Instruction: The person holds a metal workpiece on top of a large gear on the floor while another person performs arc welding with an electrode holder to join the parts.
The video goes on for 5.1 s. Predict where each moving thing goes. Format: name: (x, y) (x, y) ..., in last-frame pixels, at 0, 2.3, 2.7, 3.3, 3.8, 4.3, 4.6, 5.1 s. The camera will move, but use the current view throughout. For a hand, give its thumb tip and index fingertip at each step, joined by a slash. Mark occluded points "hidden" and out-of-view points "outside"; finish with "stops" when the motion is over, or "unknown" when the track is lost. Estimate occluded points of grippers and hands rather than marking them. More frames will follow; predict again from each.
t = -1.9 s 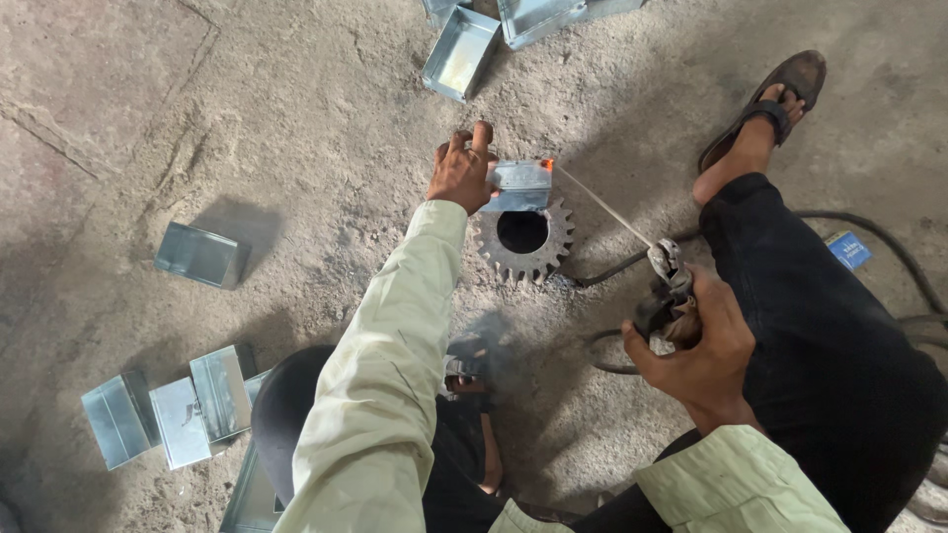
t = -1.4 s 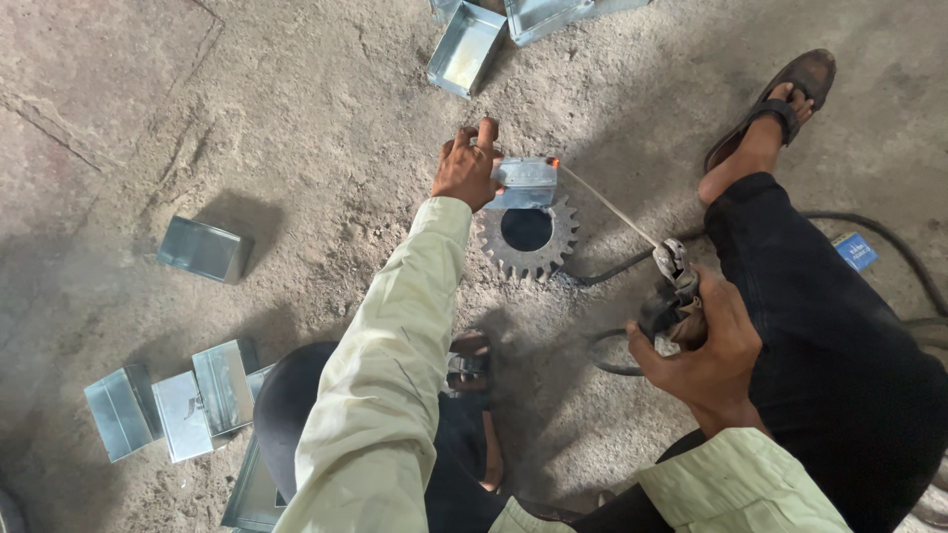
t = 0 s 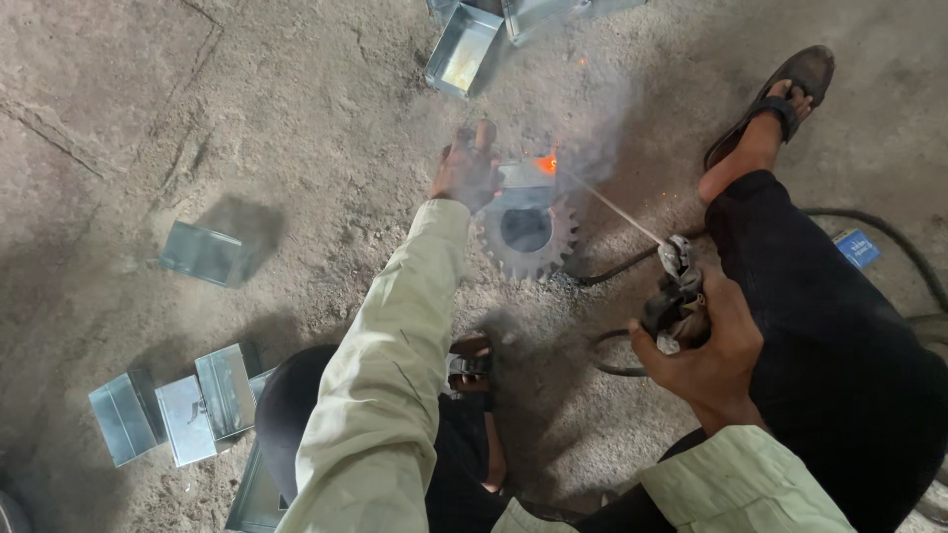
electrode holder with welding rod: (675, 296) hidden (690, 182) (782, 314) (719, 337) (718, 346) (727, 354) (710, 356)
small galvanized metal box: (203, 253) (258, 283) (321, 262) (501, 223) (504, 211) (523, 206) (526, 210) (516, 219)
left hand: (496, 183)/(490, 132) (304, 304)/(280, 282) (342, 290)/(326, 276) (461, 217)/(476, 184) (482, 189)/(493, 181) (501, 174)/(493, 163) (507, 180)/(494, 164) (499, 186)/(488, 172)

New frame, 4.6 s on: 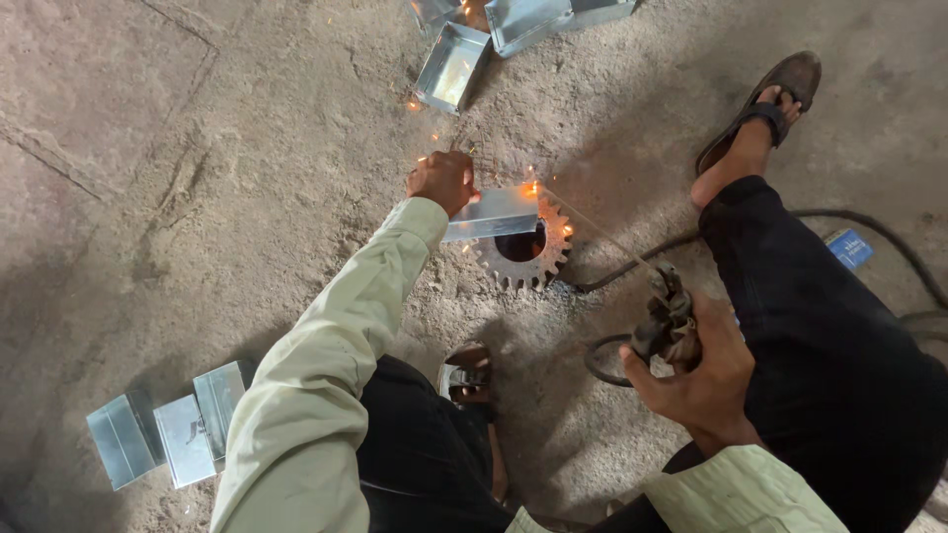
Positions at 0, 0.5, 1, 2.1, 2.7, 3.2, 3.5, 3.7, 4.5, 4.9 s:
electrode holder with welding rod: (670, 318) (654, 320) (664, 316) (635, 332) (635, 329) (634, 329) (636, 331) (642, 328) (681, 306) (685, 324)
small galvanized metal box: (490, 212) (487, 223) (476, 234) (464, 204) (468, 201) (470, 203) (472, 204) (470, 206) (459, 222) (469, 211)
left hand: (479, 196)/(467, 183) (474, 204)/(463, 192) (465, 224)/(467, 215) (462, 202)/(463, 206) (467, 202)/(470, 205) (466, 197)/(468, 199) (473, 198)/(474, 201) (473, 196)/(474, 199) (471, 235)/(481, 215) (482, 195)/(486, 190)
right hand: (628, 345)/(672, 293) (613, 349)/(651, 302) (625, 343)/(674, 290) (603, 361)/(637, 300) (605, 357)/(635, 302) (612, 362)/(640, 302) (613, 356)/(639, 303) (614, 349)/(643, 300) (637, 330)/(689, 277) (639, 345)/(699, 293)

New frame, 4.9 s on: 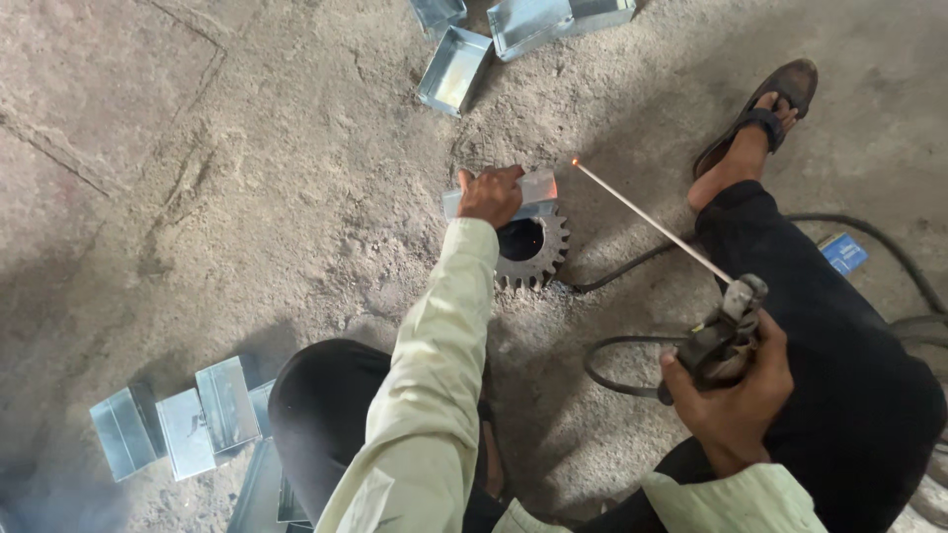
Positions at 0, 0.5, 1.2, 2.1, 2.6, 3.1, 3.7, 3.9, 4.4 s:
electrode holder with welding rod: (723, 335) (691, 324) (682, 321) (693, 322) (691, 322) (675, 328) (662, 328) stops
small galvanized metal box: (501, 195) (524, 205) (521, 212) (521, 212) (519, 207) (492, 186) (498, 191) stops
left hand: (514, 181)/(518, 178) (487, 176)/(496, 166) (503, 133)/(508, 117) (479, 127)/(489, 99) (518, 226)/(510, 192) (482, 192)/(487, 193) (488, 193)/(494, 195) (490, 194)/(495, 195) (499, 193)/(503, 198)
right hand: (669, 352)/(742, 305) (642, 342)/(700, 294) (639, 339)/(690, 300) (645, 345)/(710, 292) (645, 340)/(709, 290) (632, 350)/(680, 311) (624, 351)/(675, 306) (621, 351)/(669, 305) (617, 343)/(644, 306)

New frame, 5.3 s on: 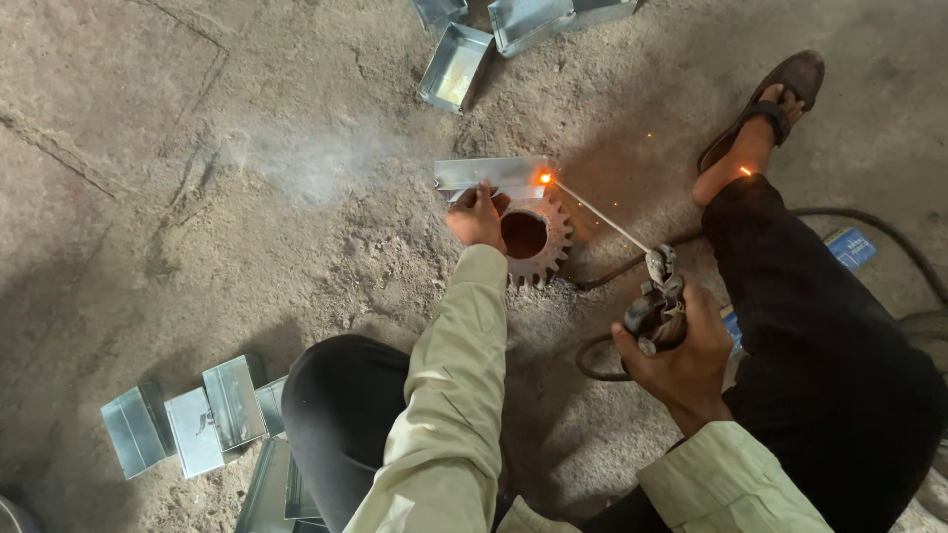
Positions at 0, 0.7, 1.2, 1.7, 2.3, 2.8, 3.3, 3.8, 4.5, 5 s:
electrode holder with welding rod: (658, 302) (686, 307) (708, 318) (696, 323) (682, 330) (694, 321) (672, 323) (658, 314) stops
small galvanized metal box: (490, 179) (491, 190) (454, 72) (529, 43) stops
small galvanized metal box: hidden hidden hidden (298, 438) (298, 323) (481, 208) (498, 202) (515, 200) (519, 201) (512, 195)
left hand: (484, 181)/(493, 186) (486, 190)/(488, 195) (423, 69)/(432, 54) (306, 422)/(266, 417) (283, 324)/(270, 296) (479, 200)/(483, 177) (482, 214)/(485, 197) (498, 213)/(500, 181) (503, 214)/(496, 183) (504, 203)/(495, 178)
right hand: (618, 325)/(662, 286) (636, 330)/(700, 277) (673, 330)/(709, 300) (656, 333)/(685, 302) (653, 332)/(679, 307) (646, 331)/(698, 296) (628, 339)/(682, 292) (617, 334)/(664, 297) (617, 337)/(664, 299) (626, 339)/(648, 328)

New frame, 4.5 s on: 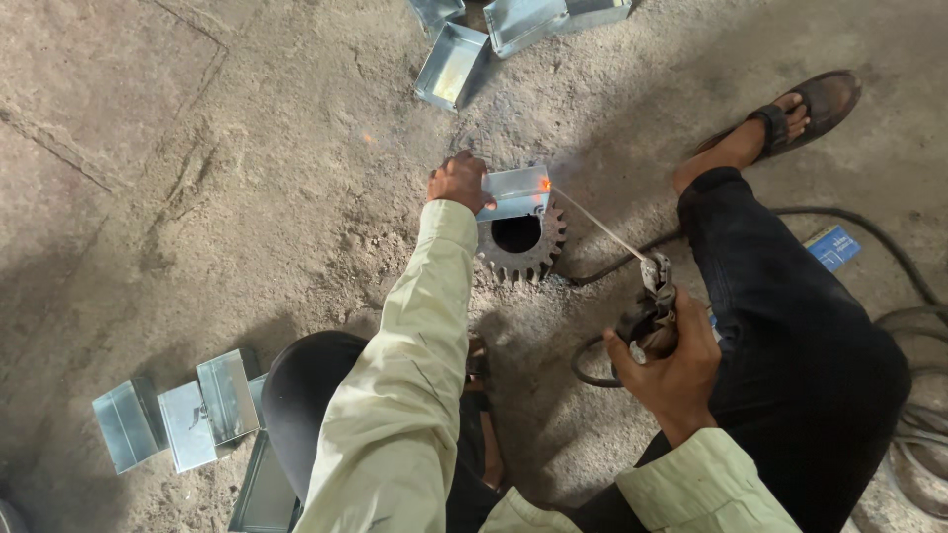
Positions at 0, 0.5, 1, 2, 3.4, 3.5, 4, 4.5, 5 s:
electrode holder with welding rod: (652, 309) (655, 307) (673, 312) (699, 313) (693, 321) (696, 319) (682, 332) (667, 329) (671, 328)
small galvanized metal box: (508, 194) (501, 188) (494, 182) (391, 238) (415, 291) (407, 239) (501, 220) (512, 226) (510, 225)
left hand: (492, 208)/(484, 176) (493, 196)/(483, 171) (493, 202)/(473, 156) (388, 174)/(390, 154) (419, 260)/(407, 265) (413, 239)/(403, 235) (486, 199)/(506, 188) (497, 192)/(497, 192) (481, 148)/(482, 143)
right hand: (610, 332)/(657, 291) (619, 334)/(642, 321) (628, 330)/(691, 284) (652, 331)/(704, 291) (655, 333)/(698, 294) (655, 333)/(699, 294) (639, 349)/(693, 305) (625, 350)/(676, 308) (624, 350)/(677, 308)

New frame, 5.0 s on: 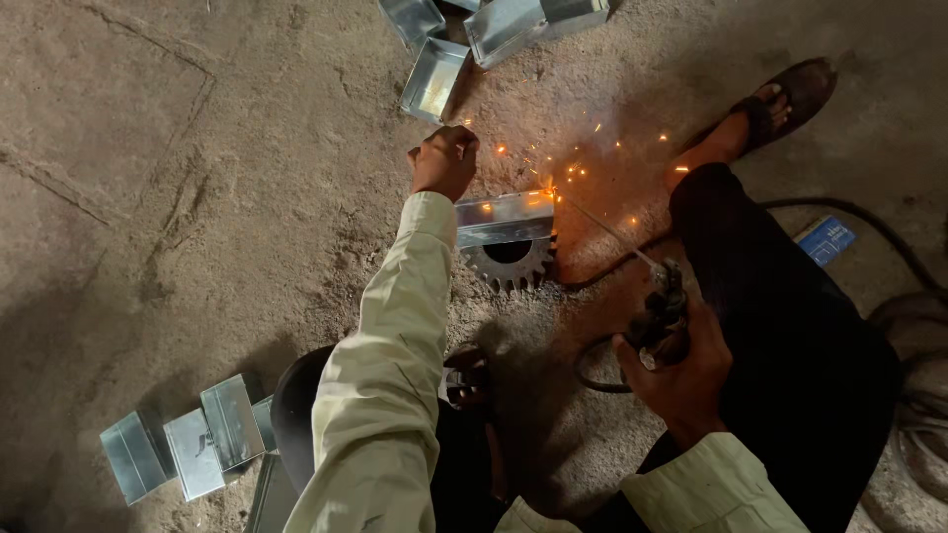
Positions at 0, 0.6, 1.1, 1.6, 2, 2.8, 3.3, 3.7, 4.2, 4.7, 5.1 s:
electrode holder with welding rod: (661, 315) (655, 313) (652, 316) (693, 319) (699, 318) (684, 322) (669, 330) (666, 330) (667, 331) (666, 332) (691, 324)
small galvanized metal box: (502, 219) (502, 219) (502, 219) (505, 227) (518, 234) (499, 231) (495, 216) stops
left hand: (470, 146)/(470, 141) (467, 145)/(467, 143) (466, 148)/(466, 145) (509, 204)/(499, 165) (509, 247)/(509, 218) (486, 210)/(490, 205) (501, 251)/(502, 221) (501, 256)/(498, 227) (504, 252)/(496, 223) (524, 255)/(496, 219) (503, 230)/(482, 218)
right hand: (616, 340)/(666, 295) (613, 337)/(658, 295) (617, 339)/(636, 314) (642, 339)/(707, 290) (650, 336)/(711, 291) (639, 341)/(700, 290) (630, 354)/(676, 310) (626, 353)/(664, 314) (629, 354)/(672, 311) (627, 352)/(659, 315) (640, 345)/(699, 298)

